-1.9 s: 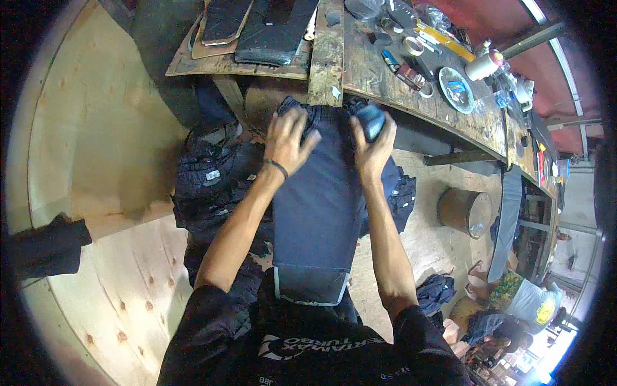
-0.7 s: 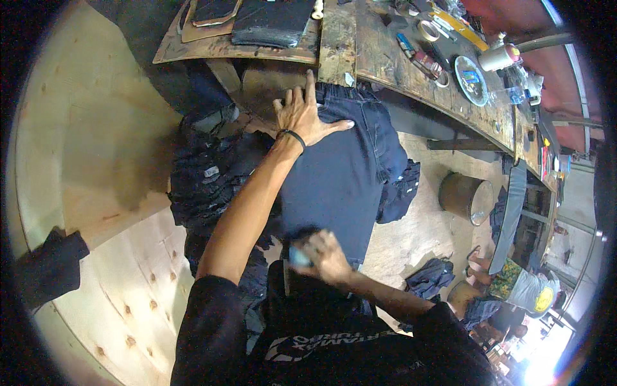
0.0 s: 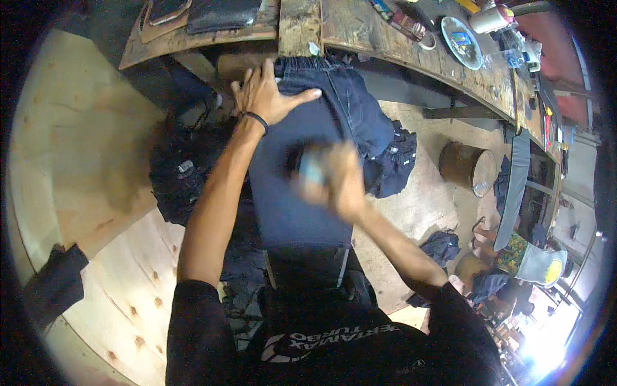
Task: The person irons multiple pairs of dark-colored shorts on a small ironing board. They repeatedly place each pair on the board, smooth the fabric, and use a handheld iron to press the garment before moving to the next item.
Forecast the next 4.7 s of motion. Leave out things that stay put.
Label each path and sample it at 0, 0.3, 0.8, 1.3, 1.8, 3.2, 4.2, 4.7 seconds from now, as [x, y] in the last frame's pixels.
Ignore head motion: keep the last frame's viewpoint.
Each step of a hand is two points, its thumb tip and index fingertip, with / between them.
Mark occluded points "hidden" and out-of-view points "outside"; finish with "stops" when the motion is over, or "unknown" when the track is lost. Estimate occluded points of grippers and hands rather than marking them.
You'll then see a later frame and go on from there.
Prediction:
small blue handheld pressing block: [311, 167] [284, 146] [363, 158] [357, 304] [404, 243] [362, 301] [344, 287] [344, 335]
dark navy shorts: [308, 154] [314, 160] [309, 148] [317, 278] [389, 195] [391, 179] stops
left hand: [319, 97]/[267, 61] [322, 98]/[274, 62] [263, 147]/[247, 134] [290, 300]/[283, 282] [397, 187]/[389, 163] [252, 265]/[249, 261] [232, 227]/[223, 219] [256, 272]/[251, 265]
right hand: [300, 247]/[302, 220] [284, 209]/[288, 177] [367, 145]/[366, 136] [360, 293]/[358, 293] [420, 231]/[426, 224] [355, 284]/[357, 286] [334, 279]/[339, 276] [333, 319]/[335, 314]

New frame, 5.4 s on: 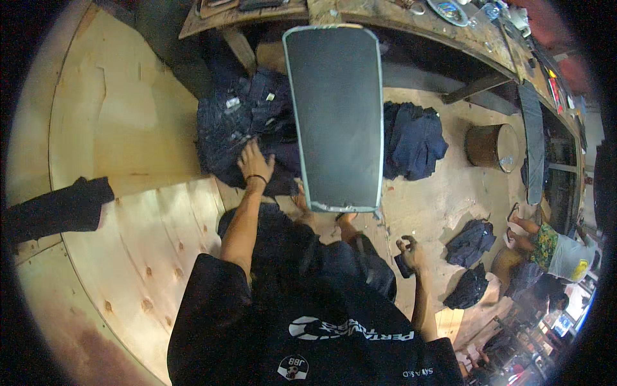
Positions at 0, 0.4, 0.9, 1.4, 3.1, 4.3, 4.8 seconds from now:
small blue handheld pressing block: [403, 265] [401, 271] [394, 227] [379, 158] hidden [323, 152] [319, 126]
dark navy shorts with DIOR print: [246, 130] [248, 137] [347, 248] [350, 182] [357, 99] [330, 66] [330, 53]
left hand: [270, 154]/[254, 141] [258, 144]/[250, 138] [343, 249]/[336, 241] [334, 136]/[310, 125] [331, 52]/[320, 24] [360, 56]/[339, 32] [358, 51]/[329, 41]
right hand: [397, 241]/[404, 236] [394, 249]/[400, 244] [356, 249]/[345, 229] [374, 156]/[378, 133] [298, 134]/[318, 104] [316, 162]/[312, 132] [315, 125]/[315, 102]

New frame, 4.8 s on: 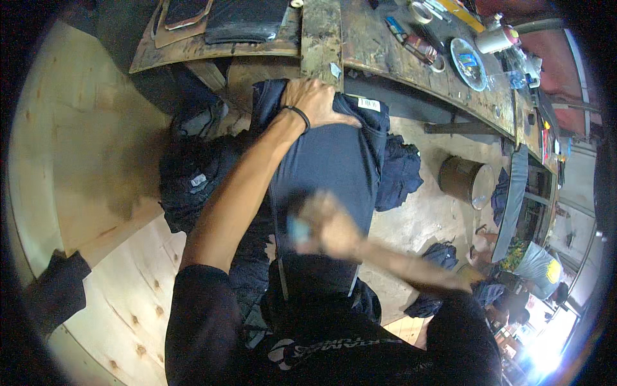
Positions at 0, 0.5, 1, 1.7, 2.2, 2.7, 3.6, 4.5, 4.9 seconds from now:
small blue handheld pressing block: [300, 228] [308, 245] [335, 184] [325, 167] [365, 180] [280, 285] [352, 186] [352, 186] [354, 194]
dark navy shorts with DIOR print: [326, 166] [324, 174] [318, 176] [318, 174] [321, 185] [325, 266] [319, 209] [326, 175] [324, 173]
left hand: [357, 128]/[320, 98] [353, 124]/[318, 95] [348, 121]/[314, 91] [357, 121]/[322, 89] [288, 176]/[261, 156] [250, 253]/[240, 236] [313, 167]/[254, 135] [349, 110]/[314, 62] [336, 139]/[351, 117]
right hand: [295, 224]/[296, 196] [307, 237]/[310, 212] [320, 234]/[334, 208] [306, 224]/[318, 198] [367, 176]/[383, 158] [280, 299]/[295, 253] [348, 181]/[357, 149] [337, 183]/[356, 166] [340, 205]/[353, 181]

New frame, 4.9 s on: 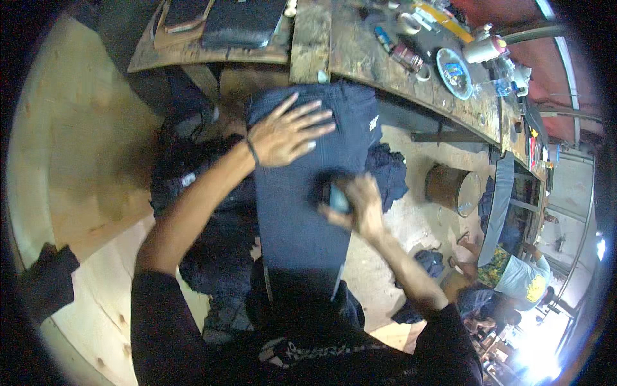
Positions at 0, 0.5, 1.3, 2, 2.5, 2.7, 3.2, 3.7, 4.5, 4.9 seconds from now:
small blue handheld pressing block: [337, 196] [317, 214] [277, 224] [356, 150] [323, 290] [278, 304] [343, 232] [363, 207] [271, 228] [287, 222]
dark navy shorts with DIOR print: [308, 176] [306, 169] [313, 162] [309, 166] [305, 250] [262, 266] [288, 219] [298, 214] [301, 175] [296, 176]
left hand: [321, 143]/[336, 122] [320, 134]/[338, 110] [321, 129]/[340, 106] [312, 116]/[331, 96] [254, 285]/[249, 275] [185, 256]/[175, 247] [319, 221]/[341, 179] [339, 202]/[339, 144] [345, 147]/[349, 100] [347, 139]/[343, 101]
right hand: [324, 207]/[336, 183] [310, 220]/[321, 196] [269, 230]/[279, 208] [359, 134]/[374, 128] [313, 291]/[329, 253] [274, 313]/[272, 279] [324, 243]/[349, 226] [368, 195]/[368, 187] [261, 237]/[270, 211] [282, 238]/[294, 213]

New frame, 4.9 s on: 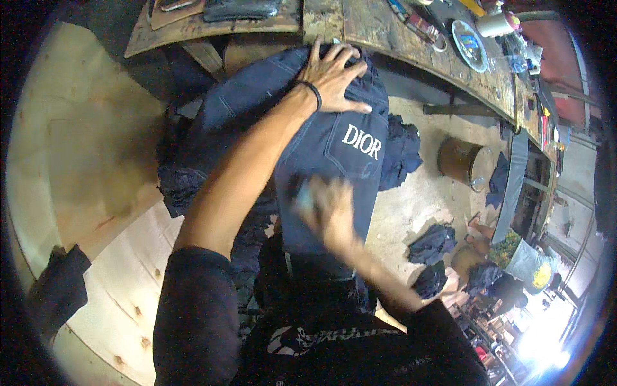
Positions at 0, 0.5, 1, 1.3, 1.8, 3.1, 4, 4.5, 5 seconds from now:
small blue handheld pressing block: [306, 198] [308, 259] [327, 178] [330, 208] [356, 153] [370, 135] [375, 140] [306, 230] [316, 142]
dark navy shorts with DIOR print: [313, 150] [311, 147] [306, 141] [307, 139] [319, 168] [327, 178] [318, 156] [329, 142] [329, 144]
left hand: [366, 110]/[360, 70] [374, 136]/[370, 71] [359, 119]/[337, 53] [358, 115]/[337, 53] [283, 167]/[261, 144] [330, 144]/[294, 107] [333, 115]/[291, 64] [345, 98]/[293, 62] [340, 92]/[284, 59]
right hand: [302, 215]/[313, 188] [300, 267]/[304, 233] [324, 226]/[327, 199] [325, 221]/[335, 195] [339, 165]/[371, 139] [359, 134]/[385, 120] [348, 146]/[375, 129] [304, 229]/[296, 201] [314, 211]/[314, 180]

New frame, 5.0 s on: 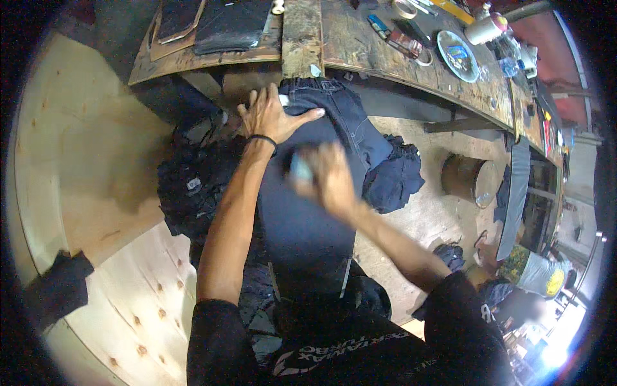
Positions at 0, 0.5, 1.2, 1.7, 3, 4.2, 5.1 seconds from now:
small blue handheld pressing block: [302, 167] [327, 181] [375, 149] [376, 328] [332, 297] [366, 225] [293, 242]
dark navy shorts with DIOR print: [316, 169] [313, 168] [319, 156] [339, 306] [395, 184] stops
dark navy shorts: [195, 188] [195, 188] [195, 188] [195, 188] [310, 305] [298, 207] [308, 189]
left hand: [321, 117]/[270, 87] [321, 116]/[268, 86] [270, 157]/[252, 142] [333, 343]/[337, 325] [314, 317]/[308, 309] [355, 184]/[350, 140] [334, 175]/[327, 104]
right hand: [302, 234]/[300, 204] [315, 214]/[330, 177] [374, 132]/[367, 134] [380, 313]/[375, 311] [333, 309]/[326, 292] [353, 214]/[365, 214] [289, 253]/[291, 227]

